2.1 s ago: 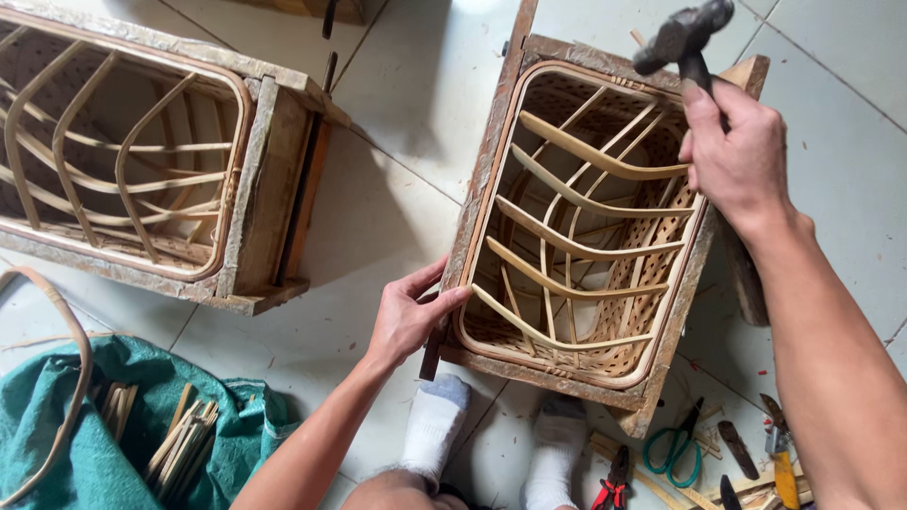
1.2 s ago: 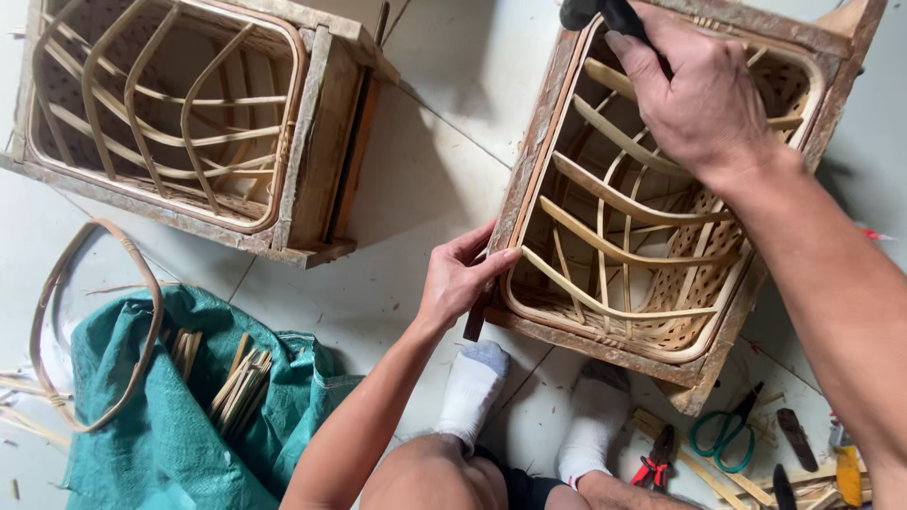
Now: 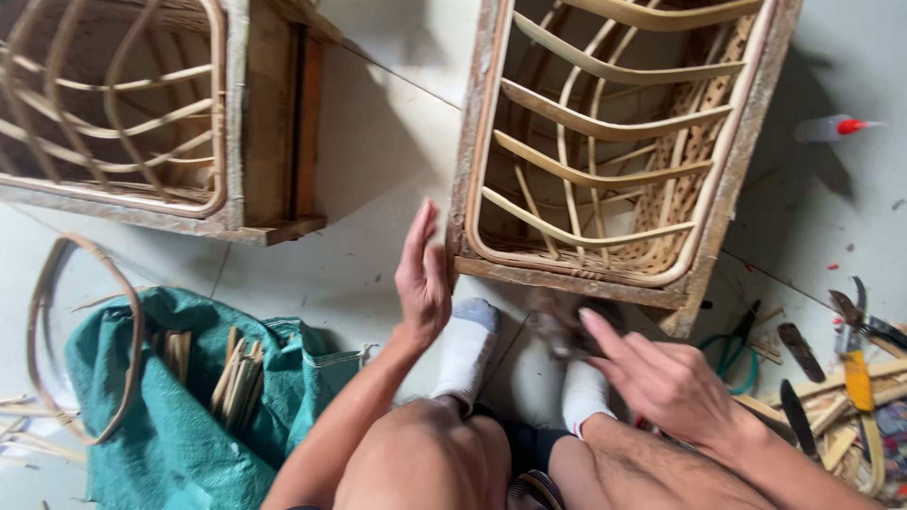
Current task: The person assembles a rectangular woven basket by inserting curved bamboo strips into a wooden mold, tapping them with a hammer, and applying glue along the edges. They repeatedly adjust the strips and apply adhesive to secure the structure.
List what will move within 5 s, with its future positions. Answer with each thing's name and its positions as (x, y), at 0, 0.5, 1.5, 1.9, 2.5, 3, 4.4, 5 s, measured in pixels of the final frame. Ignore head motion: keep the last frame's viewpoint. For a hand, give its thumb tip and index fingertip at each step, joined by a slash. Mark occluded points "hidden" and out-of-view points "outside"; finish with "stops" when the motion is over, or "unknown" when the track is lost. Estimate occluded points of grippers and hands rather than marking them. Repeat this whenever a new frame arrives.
hammer with dark wooden handle: (588, 347) (640, 345) (686, 336) (809, 263) outside outside (751, 252) (751, 252)
small glue bottle with red cap: (830, 129) (830, 129) (830, 129) (830, 129) (830, 129) (830, 129) (830, 129) outside
left hand: (434, 241)/(422, 201) (523, 291)/(531, 246) (544, 301)/(545, 267) (546, 304)/(546, 265) (540, 303)/(545, 263) (544, 301)/(547, 261) (486, 252)/(483, 228) outside
right hand: (606, 358)/(601, 316) (649, 370)/(659, 324) (687, 353)/(703, 316) (781, 272)/(776, 253) outside outside (771, 180)/(787, 177) (893, 10)/outside

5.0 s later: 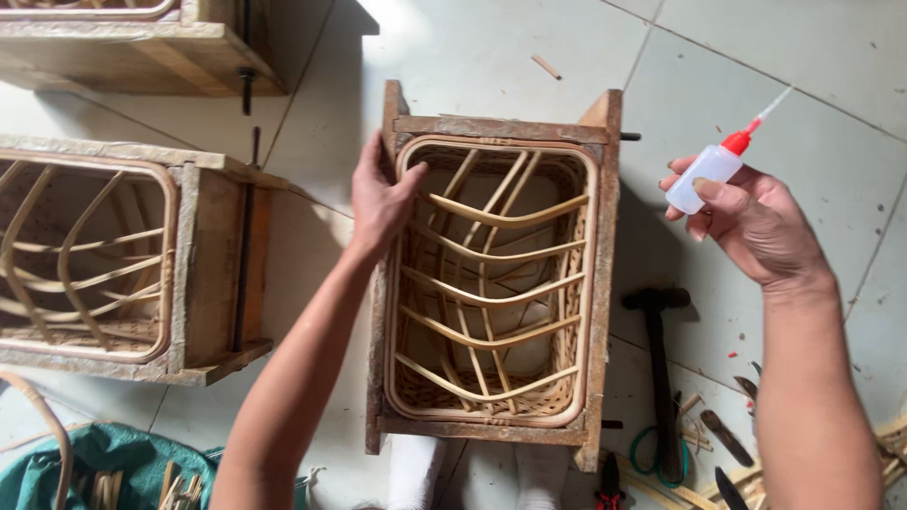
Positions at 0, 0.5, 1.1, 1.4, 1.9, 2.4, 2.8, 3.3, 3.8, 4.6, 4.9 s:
small glue bottle with red cap: (711, 171) (539, 139) (510, 136) (510, 140) (543, 142) (581, 147) (622, 151) (661, 155) (662, 155) (645, 243) (648, 250)
left hand: (424, 164)/(385, 124) (443, 157)/(413, 135) (431, 164)/(412, 132) (432, 165)/(413, 131) (433, 165)/(406, 123) (440, 162)/(405, 119) (434, 165)/(409, 120) (433, 167)/(407, 124) (436, 167)/(409, 124) (440, 158)/(419, 116) (438, 163)/(417, 123)
right hand: (708, 188)/(683, 172) (547, 163)/(548, 127) (528, 159)/(523, 124) (527, 160)/(520, 125) (553, 161)/(554, 129) (592, 165)/(598, 139) (626, 168)/(639, 146) (667, 178)/(675, 149) (674, 177)/(680, 152) (654, 242)/(639, 254) (655, 248)/(642, 262)

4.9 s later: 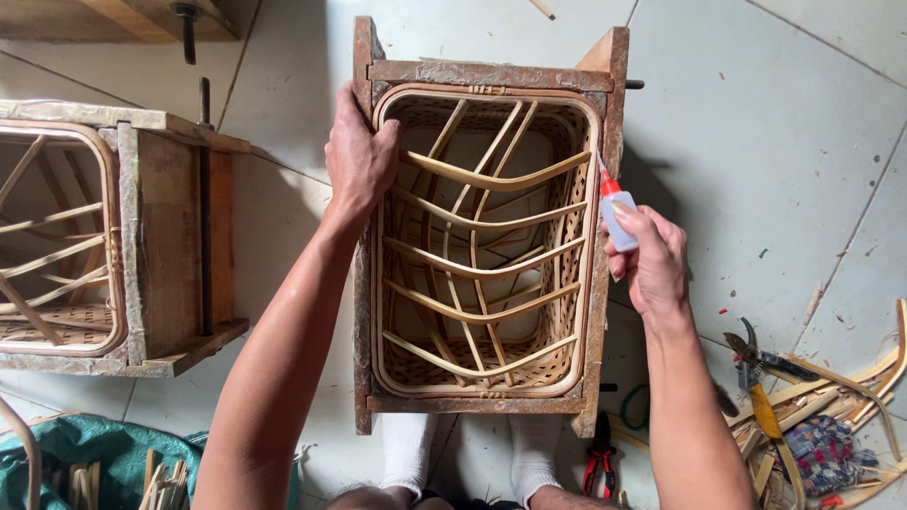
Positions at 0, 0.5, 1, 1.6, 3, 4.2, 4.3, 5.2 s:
small glue bottle with red cap: (616, 214) (614, 260) (612, 313) (602, 385) (610, 423) (542, 426) (533, 430) (523, 424)
left hand: (382, 129)/(353, 82) (392, 121)/(361, 74) (396, 102)/(345, 70) (382, 376)/(368, 329) (384, 364)/(366, 327) (360, 360)/(357, 330) (350, 358)/(355, 331) (349, 356)/(356, 330)
right hand: (625, 212)/(611, 226) (621, 258)/(610, 274) (618, 313)/(606, 325) (603, 386)/(594, 397) (626, 447)/(624, 412) (552, 448)/(546, 413) (541, 452)/(538, 413) (536, 446)/(529, 410)

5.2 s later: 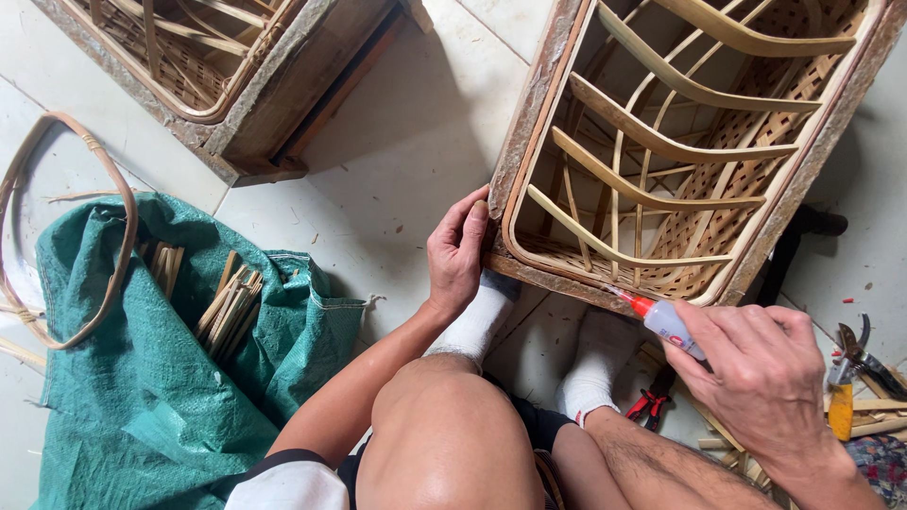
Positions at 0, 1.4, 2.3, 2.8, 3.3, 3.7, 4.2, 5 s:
small glue bottle with red cap: (665, 320) (564, 153) (552, 99) (583, 14) outside outside outside outside
right hand: (670, 344)/(683, 306) (593, 149)/(554, 121) (587, 90)/(547, 62) outside outside outside outside outside

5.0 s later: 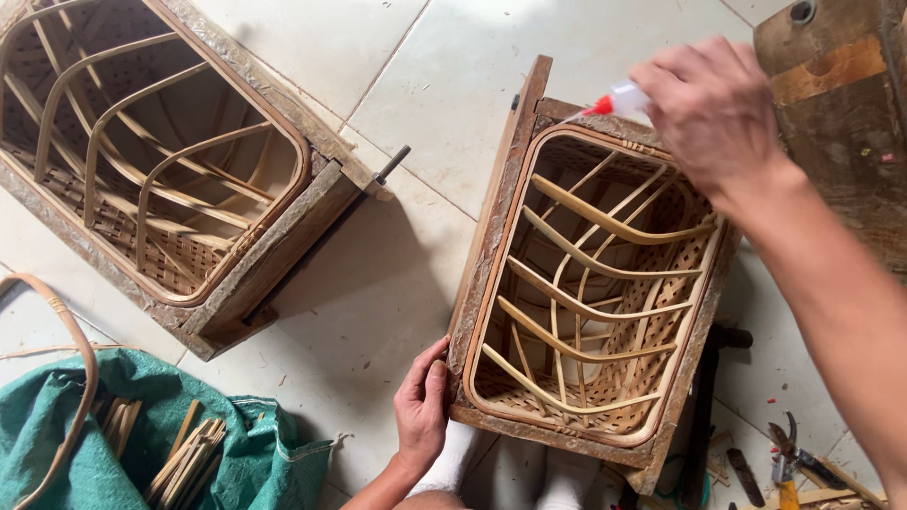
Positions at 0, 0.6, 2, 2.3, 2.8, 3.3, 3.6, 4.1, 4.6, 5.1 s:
small glue bottle with red cap: (624, 99) (631, 147) (756, 193) (769, 200) (759, 307) (751, 303) (737, 338) (707, 410) (689, 467) (683, 505)
right hand: (646, 97)/(645, 80) (636, 169)/(649, 135) (751, 207)/(774, 188) (772, 215)/(793, 192) (776, 305)/(736, 303) (771, 303)/(735, 307) (754, 341)/(719, 346) (716, 412)/(690, 412) (695, 467)/(674, 464) (683, 509)/(670, 499)

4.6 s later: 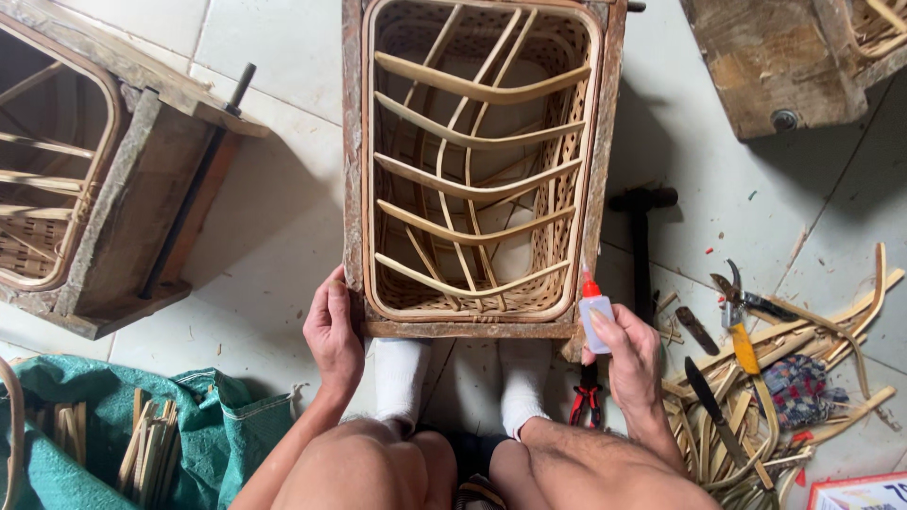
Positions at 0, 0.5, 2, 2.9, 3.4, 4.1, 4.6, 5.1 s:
small glue bottle with red cap: (595, 317) (596, 354) (558, 340) (505, 345) (470, 348) (455, 243) (339, 250) (327, 253)
left hand: (336, 287)/(346, 266) (341, 293)/(348, 271) (382, 311)/(346, 264) (370, 306)/(340, 271) (352, 304)/(338, 274) (346, 303)/(339, 275) (332, 306)/(337, 278) (331, 304)/(336, 278)
right hand: (598, 314)/(585, 320) (593, 356)/(586, 353) (571, 361)/(566, 324) (517, 364)/(509, 325) (478, 363)/(475, 327) (491, 261)/(454, 219) (367, 234)/(317, 230) (349, 239)/(306, 228)

